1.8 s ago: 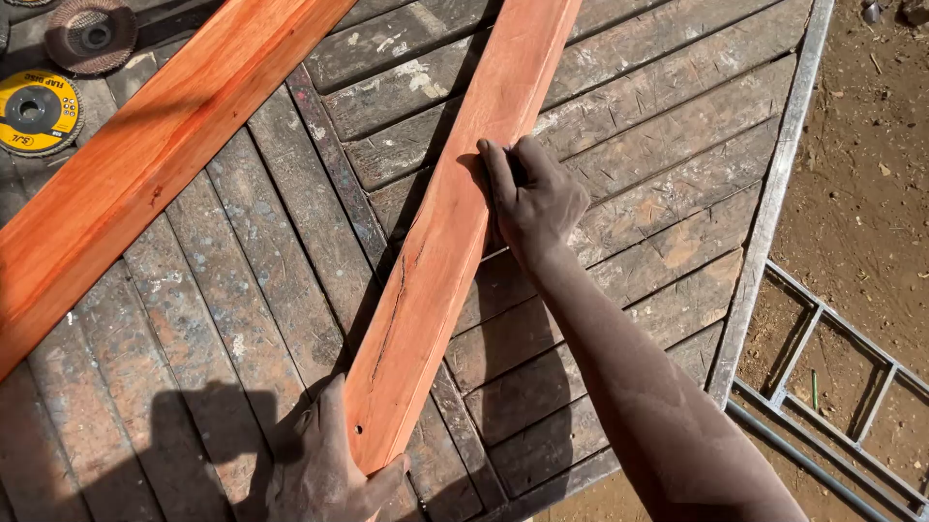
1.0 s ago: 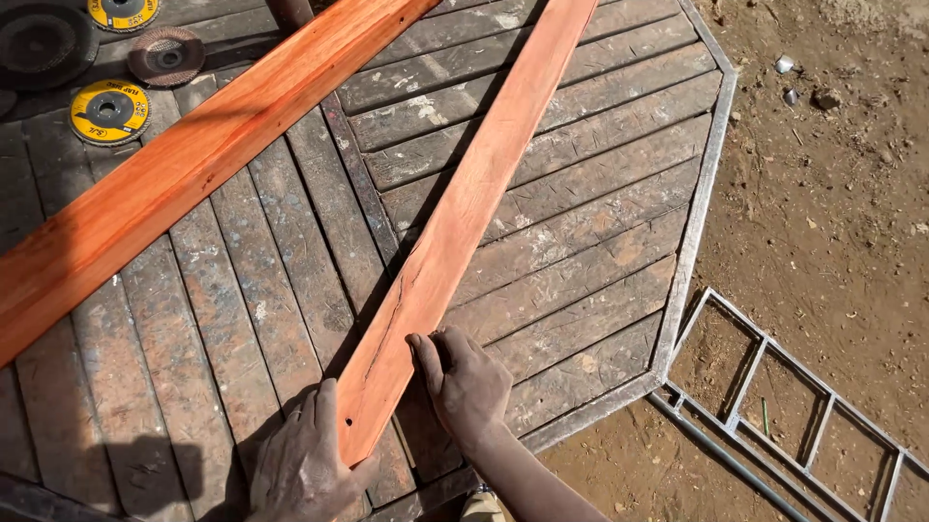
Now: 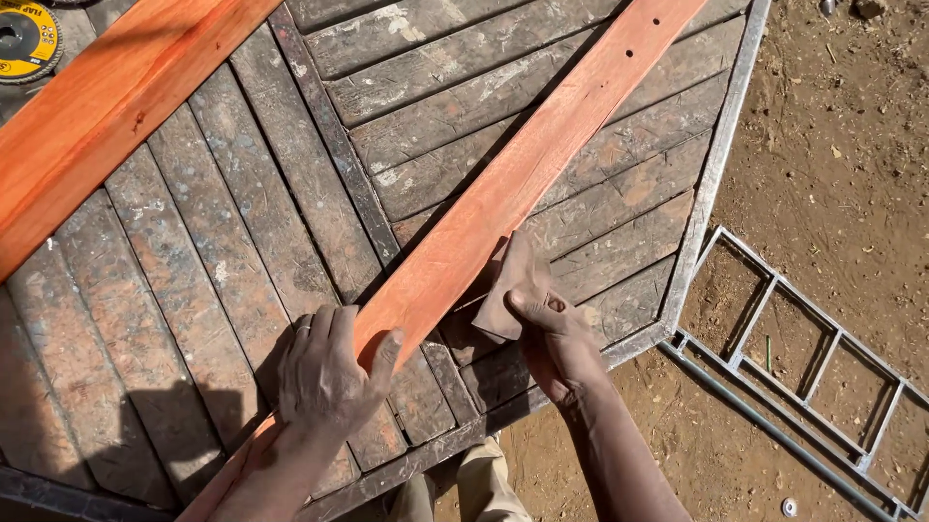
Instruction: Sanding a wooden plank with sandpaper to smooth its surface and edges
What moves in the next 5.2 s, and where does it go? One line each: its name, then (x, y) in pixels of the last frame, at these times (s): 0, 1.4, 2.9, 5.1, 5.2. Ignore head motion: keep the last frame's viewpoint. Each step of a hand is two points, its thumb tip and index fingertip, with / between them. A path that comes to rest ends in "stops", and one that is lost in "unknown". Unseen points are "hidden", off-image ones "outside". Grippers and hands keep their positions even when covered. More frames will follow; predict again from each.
pale salmon wooden plank: (462, 239) (484, 205) (462, 227) (491, 199) (507, 178)
folded sandpaper piece: (508, 290) (569, 194) (574, 317) (659, 151) (691, 140)
left hand: (400, 335)/(358, 323) (412, 284)/(376, 283) (376, 275)/(365, 305) (450, 255)/(419, 221) (496, 207)/(462, 175)
right hand: (507, 300)/(505, 271) (521, 192)/(540, 194) (512, 291)/(520, 312) (643, 160)/(651, 175) (678, 150)/(671, 162)

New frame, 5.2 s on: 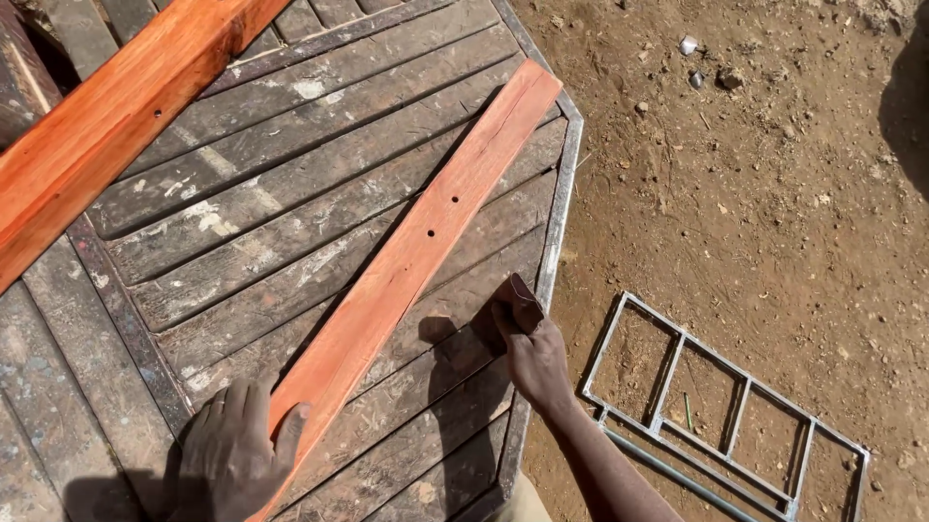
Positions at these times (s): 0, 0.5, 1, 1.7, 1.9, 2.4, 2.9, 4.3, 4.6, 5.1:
pale salmon wooden plank: (327, 374) (435, 219) (443, 205) (449, 212) (444, 210) (446, 215) (449, 185) (463, 217) (428, 264) (426, 261)
folded sandpaper piece: (515, 304) (576, 147) (524, 136) (570, 73) (512, 152) (532, 140) (485, 144) (468, 106) (432, 195) (465, 179)
left hand: (309, 414)/(278, 380) (454, 215)/(419, 218) (451, 219)/(417, 212) (455, 258)/(417, 197) (450, 261)/(416, 200) (455, 257)/(418, 201) (454, 208)/(432, 150) (450, 102)/(454, 106) (423, 171)/(403, 183) (468, 123)/(449, 140)
right hand: (499, 321)/(504, 321) (563, 148)/(560, 151) (511, 128)/(550, 155) (554, 67)/(548, 89) (510, 127)/(509, 145) (522, 128)/(535, 152) (474, 143)/(488, 159) (507, 19)/(531, 43) (507, 33)/(534, 45) (507, 32)/(531, 50)

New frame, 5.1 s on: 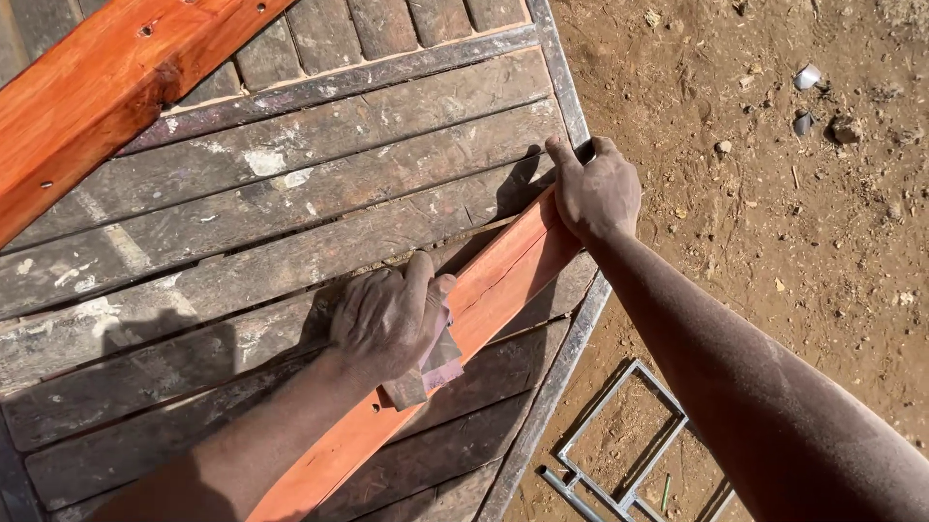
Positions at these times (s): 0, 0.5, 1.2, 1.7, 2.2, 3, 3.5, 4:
pale salmon wooden plank: (363, 432) (395, 386) (427, 359) (376, 418) (331, 445) (351, 432) (332, 466) outside
folded sandpaper piece: (428, 362) (499, 280) (484, 300) (406, 372) (288, 484) (319, 468) (378, 401) outside
left hand: (451, 282)/(424, 289) (509, 204)/(487, 220) (499, 205)/(476, 231) (412, 290)/(392, 309) (277, 393)/(262, 435) (314, 376)/(293, 387) (372, 349)/(348, 328) outside
right hand: (547, 138)/(580, 153) (585, 128)/(581, 150) (596, 121)/(580, 154) (609, 121)/(583, 173) (608, 127)/(593, 185) (613, 121)/(603, 176) (607, 112)/(605, 153) (563, 131)/(576, 130)

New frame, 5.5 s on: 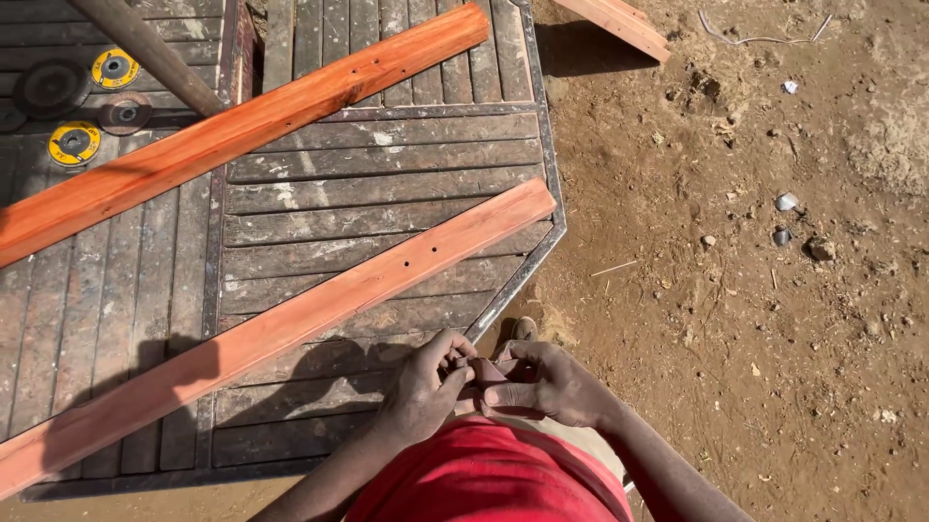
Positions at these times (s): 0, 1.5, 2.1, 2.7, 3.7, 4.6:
pale salmon wooden plank: (269, 335) (420, 292) (425, 301) (435, 289) (430, 293) (357, 323)
folded sandpaper piece: (489, 383) (590, 245) (640, 229) (600, 295) (608, 243) (527, 283)
left hand: (464, 368)/(468, 355) (537, 297)/(515, 266) (534, 312)/(513, 274) (546, 292)/(516, 267) (536, 299)/(514, 267) (461, 336)/(451, 283)
right hand: (488, 392)/(498, 375) (598, 254)/(590, 274) (648, 231)/(640, 227) (623, 303)/(618, 304) (618, 249)/(616, 259) (546, 311)/(537, 284)

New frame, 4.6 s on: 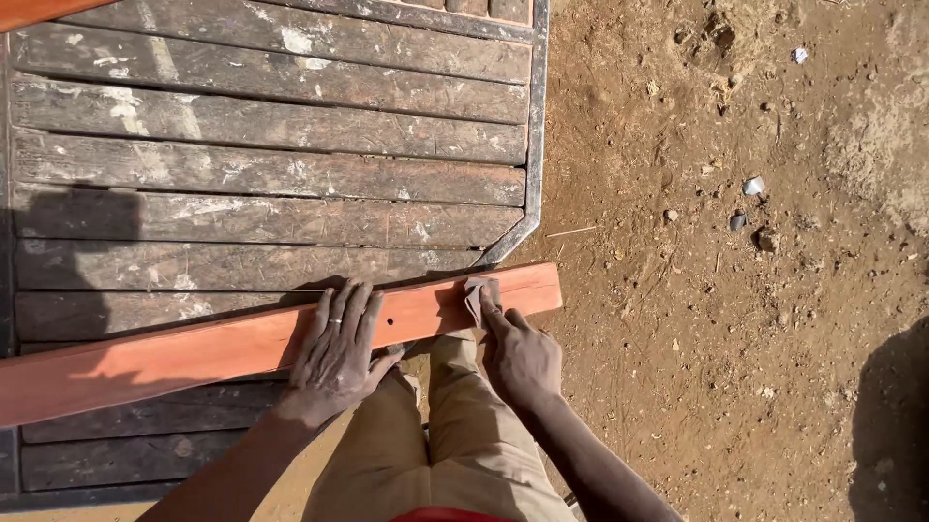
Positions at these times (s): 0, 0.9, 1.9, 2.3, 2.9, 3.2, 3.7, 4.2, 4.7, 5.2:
pale salmon wooden plank: (232, 348) (224, 332) (167, 308) (209, 303) (235, 300) (248, 303) (252, 293) (253, 296) (257, 298) (260, 286)
folded sandpaper piece: (480, 300) (583, 322) (401, 288) (488, 254) (403, 264) (415, 275) (532, 254) (554, 250) (502, 244) (499, 220)
left hand: (384, 363)/(377, 299) (240, 359)/(246, 296) (231, 322)/(233, 276) (216, 329)/(224, 283) (234, 336)/(231, 267) (227, 336)/(226, 268) (209, 341)/(220, 268) (227, 327)/(224, 272) (229, 330)/(222, 269) (235, 323)/(224, 258)
right hand: (497, 342)/(493, 303) (592, 353)/(597, 317) (379, 317)/(381, 275) (512, 302)/(502, 266) (445, 283)/(430, 255) (454, 309)/(446, 257) (541, 291)/(541, 245) (551, 281)/(543, 282) (530, 272)/(518, 227) (524, 236)/(511, 214)

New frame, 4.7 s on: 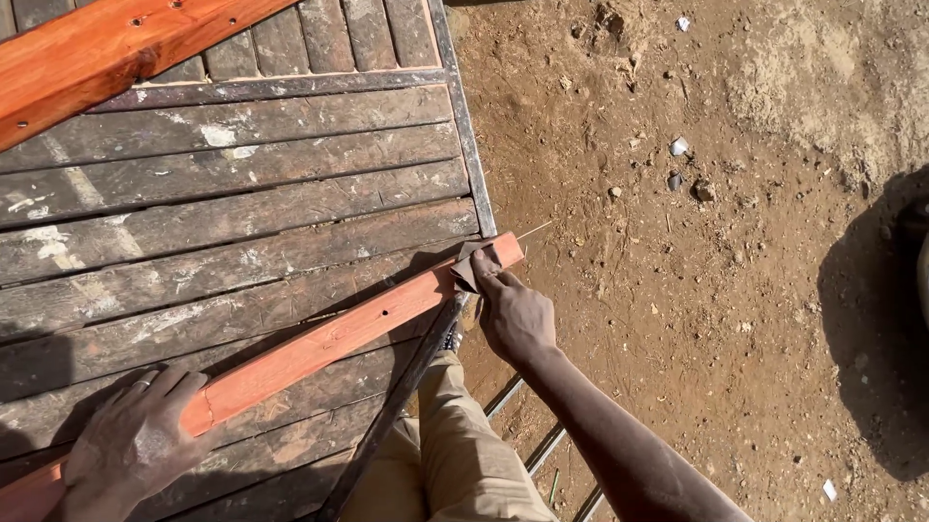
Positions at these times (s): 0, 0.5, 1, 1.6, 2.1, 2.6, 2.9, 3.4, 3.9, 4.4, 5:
pale salmon wooden plank: (239, 389) (240, 375) (216, 392) (139, 437) (37, 501) (40, 497) (60, 483) (70, 476) (85, 463) (96, 456) (123, 436)
folded sandpaper piece: (469, 267) (460, 246) (451, 254) (386, 306) (221, 416) (198, 444) (195, 444) (249, 398) (286, 405) (290, 393) (327, 350)
left hand: (219, 430)/(194, 370) (224, 421)/(194, 359) (206, 435)/(183, 365) (216, 423)/(183, 393) outside outside outside outside outside outside outside
right hand: (502, 286)/(479, 247) (488, 255)/(469, 237) (461, 283)/(442, 242) (408, 362)/(404, 318) (239, 462)/(240, 436) (243, 475)/(226, 431) (246, 452)/(213, 416) (268, 427)/(240, 379) (256, 433)/(274, 417) (279, 388)/(288, 392) (303, 350)/(309, 356)

